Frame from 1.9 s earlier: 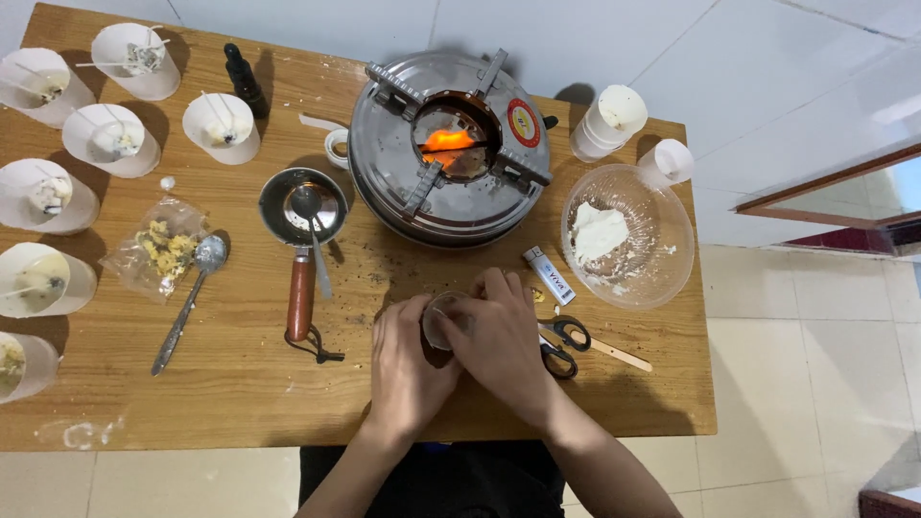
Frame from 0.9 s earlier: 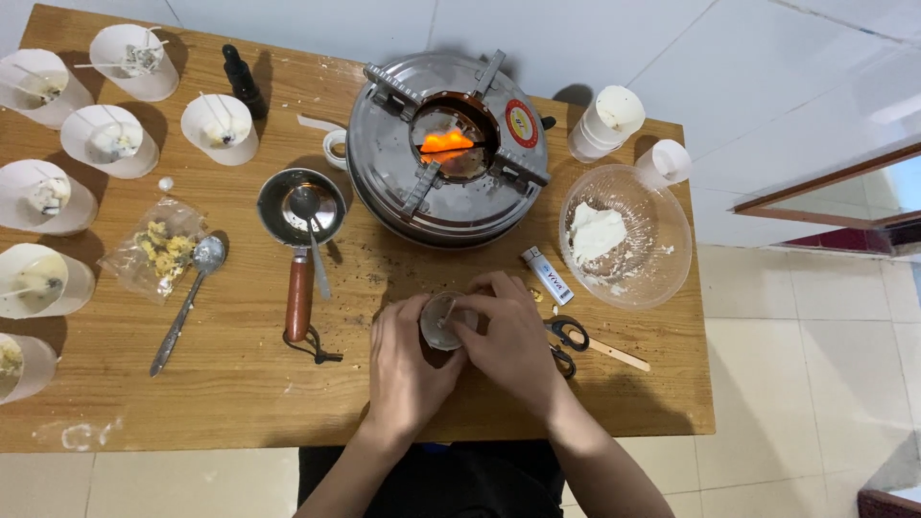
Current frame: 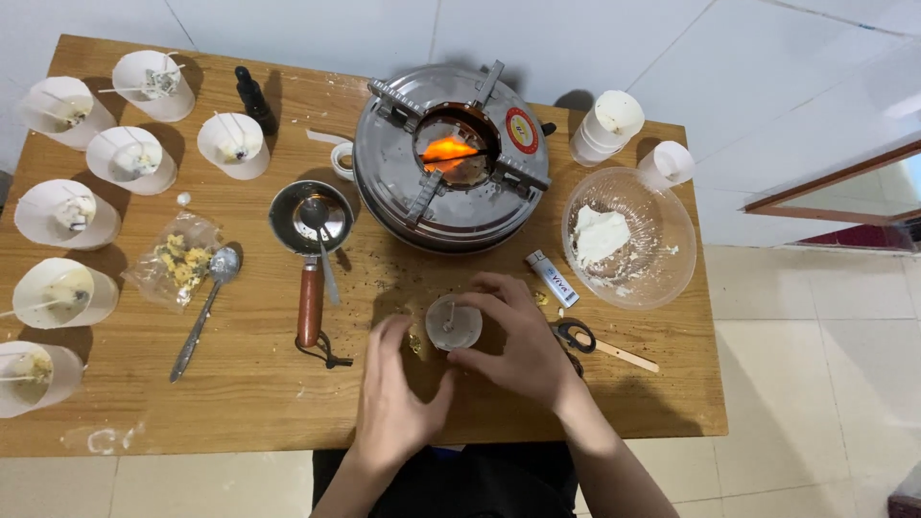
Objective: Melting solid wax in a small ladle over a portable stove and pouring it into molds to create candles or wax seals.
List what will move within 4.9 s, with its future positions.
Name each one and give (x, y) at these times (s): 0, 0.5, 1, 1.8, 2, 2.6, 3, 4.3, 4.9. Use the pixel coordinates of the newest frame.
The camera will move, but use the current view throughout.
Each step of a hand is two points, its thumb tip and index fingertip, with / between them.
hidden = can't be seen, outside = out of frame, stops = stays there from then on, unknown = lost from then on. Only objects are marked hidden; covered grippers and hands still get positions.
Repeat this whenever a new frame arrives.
steel ladle with wooden handle: (311, 240) (311, 240) (311, 240) (310, 234) (311, 235) (350, 283) (381, 289) (420, 302) (426, 305)
plain steel stirring spoon: (322, 249) (322, 249) (322, 249) (322, 239) (324, 241) (363, 290) (436, 270) (488, 295) (496, 297)
left hand: (450, 370)/(409, 316) (453, 349)/(423, 301) (433, 378)/(392, 351) (337, 315)/(331, 315) (312, 291)/(335, 295) (367, 362)/(381, 344) (384, 368)/(389, 348) (401, 378)/(402, 359) (402, 380)/(401, 362)
right hand: (450, 356)/(455, 304) (450, 331)/(448, 324) (475, 319)/(473, 302) (453, 362)/(450, 292) (466, 356)/(468, 291) (389, 379)/(392, 338) (478, 296)/(461, 281) (537, 320)/(523, 307) (551, 321)/(530, 313)

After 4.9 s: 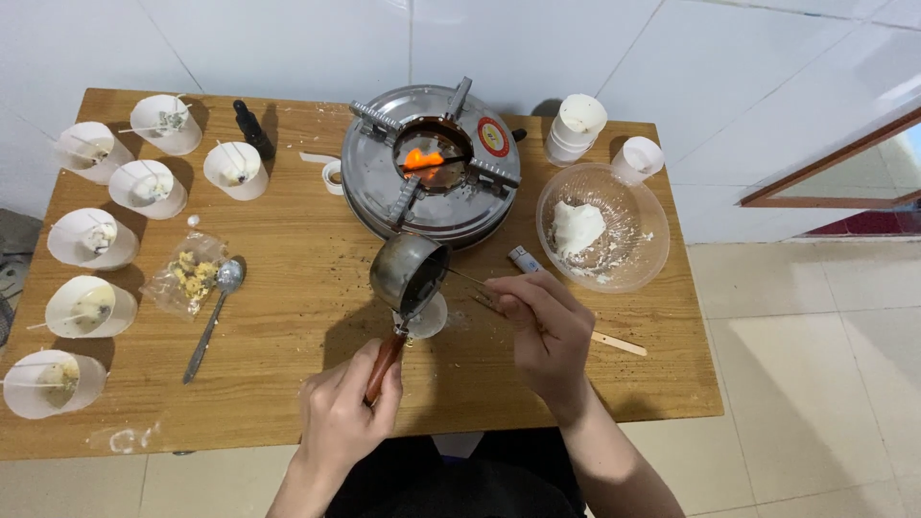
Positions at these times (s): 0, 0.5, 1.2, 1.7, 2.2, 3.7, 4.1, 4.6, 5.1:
steel ladle with wooden handle: (406, 294) (407, 294) (406, 301) (403, 305) (399, 309) (400, 311) (397, 311) (406, 310) (391, 303)
plain steel stirring spoon: (460, 275) (462, 276) (463, 283) (463, 286) (459, 290) (466, 300) (472, 301) (478, 312) (487, 307)
left hand: (388, 363)/(386, 347) (389, 365)/(385, 347) (385, 374)/(381, 358) (382, 376)/(377, 363) (375, 383)/(369, 367) (373, 386)/(365, 366) (368, 382)/(364, 363) stops
right hand: (509, 291)/(493, 287) (510, 292)/(494, 285) (511, 300)/(497, 295) (510, 306)/(498, 297) (508, 308)/(493, 300) (512, 308)/(496, 306) (522, 303)/(506, 311) (528, 315)/(512, 320) (567, 302)/(542, 306)

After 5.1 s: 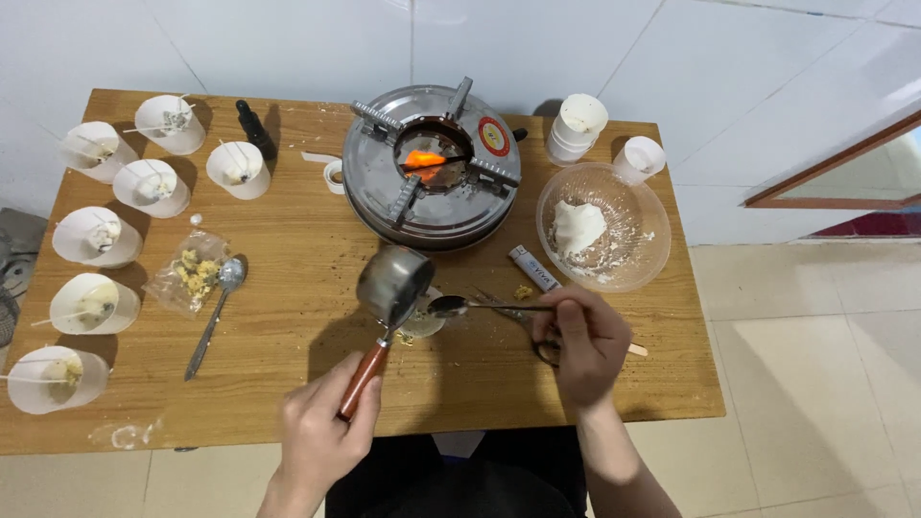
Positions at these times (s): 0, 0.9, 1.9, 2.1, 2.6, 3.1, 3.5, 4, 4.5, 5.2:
steel ladle with wooden handle: (391, 301) (316, 276) (298, 262) stops
plain steel stirring spoon: (486, 305) (338, 277) (318, 263) stops
black-handled scissors: (524, 321) (524, 321) (524, 321) (524, 321) (523, 318) (526, 314) (546, 294) (503, 355) (498, 360) (509, 349)
small dried yellow flower: (404, 340) (404, 340) (404, 340) (404, 340) (405, 340) (417, 347) (428, 353) (443, 362) (442, 359) (448, 350)
left hand: (373, 379)/(366, 355) (304, 333)/(333, 331) (296, 324)/(285, 311) (308, 335)/(273, 317) (413, 350)/(395, 328) (399, 349)/(402, 341) (393, 347)/(397, 339) (436, 361)/(444, 360) (433, 363)/(442, 366) (443, 356)/(445, 353)
right hand: (566, 301)/(541, 305) (444, 345)/(440, 320) (551, 308)/(546, 297) (558, 321)/(557, 303) (548, 343)/(556, 317) (551, 336)/(556, 312) (563, 337)/(561, 310) (449, 372)/(476, 354) (450, 361)/(469, 359) (456, 355)/(478, 352)

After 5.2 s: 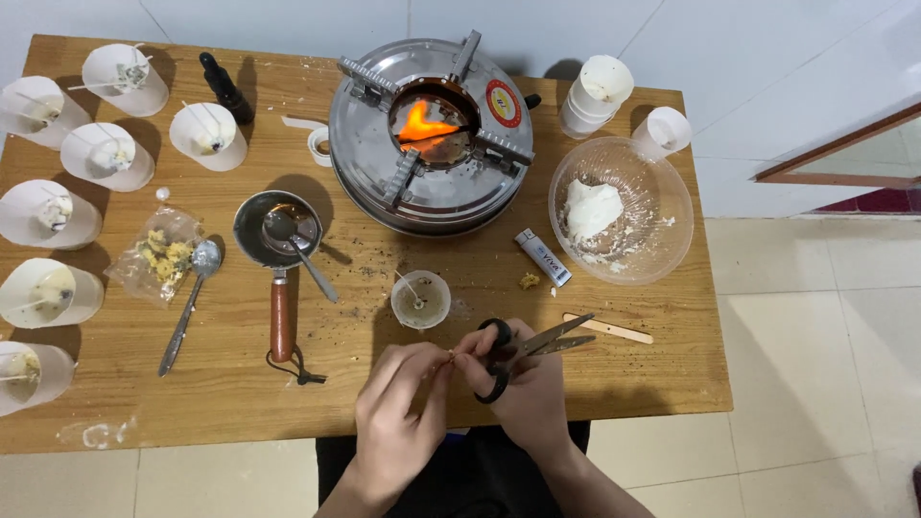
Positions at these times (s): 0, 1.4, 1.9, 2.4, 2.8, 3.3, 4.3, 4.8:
black-handled scissors: (518, 354) (502, 411) (484, 402) (464, 381) (462, 382) (468, 371) (460, 380) (460, 381)
small dried yellow flower: (450, 354) (442, 355) (423, 337) (425, 330) (424, 324) (418, 321) stops
left hand: (446, 362)/(447, 359) (439, 362)/(448, 366) (411, 343)/(422, 343) (419, 335)/(424, 327) (419, 331)/(424, 325) (413, 328)/(416, 321) stops
right hand: (458, 357)/(483, 354) (448, 362)/(469, 372) (455, 425)/(474, 419) (460, 412)/(471, 430) (449, 409)/(481, 430) (456, 401)/(485, 425) (445, 409)/(481, 428) (449, 407)/(478, 429)

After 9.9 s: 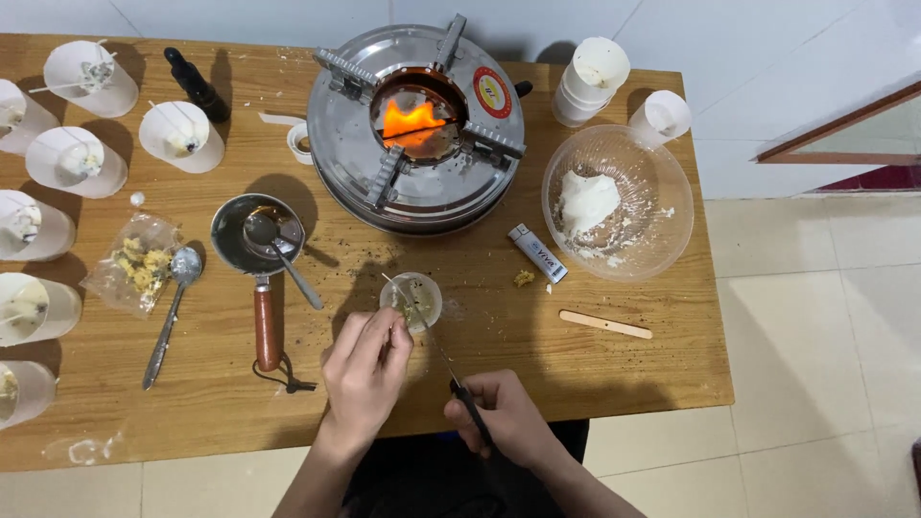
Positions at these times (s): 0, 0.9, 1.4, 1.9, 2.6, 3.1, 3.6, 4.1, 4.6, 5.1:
small dried yellow flower: (403, 311) (410, 317) (416, 330) (415, 328) (408, 317) stops

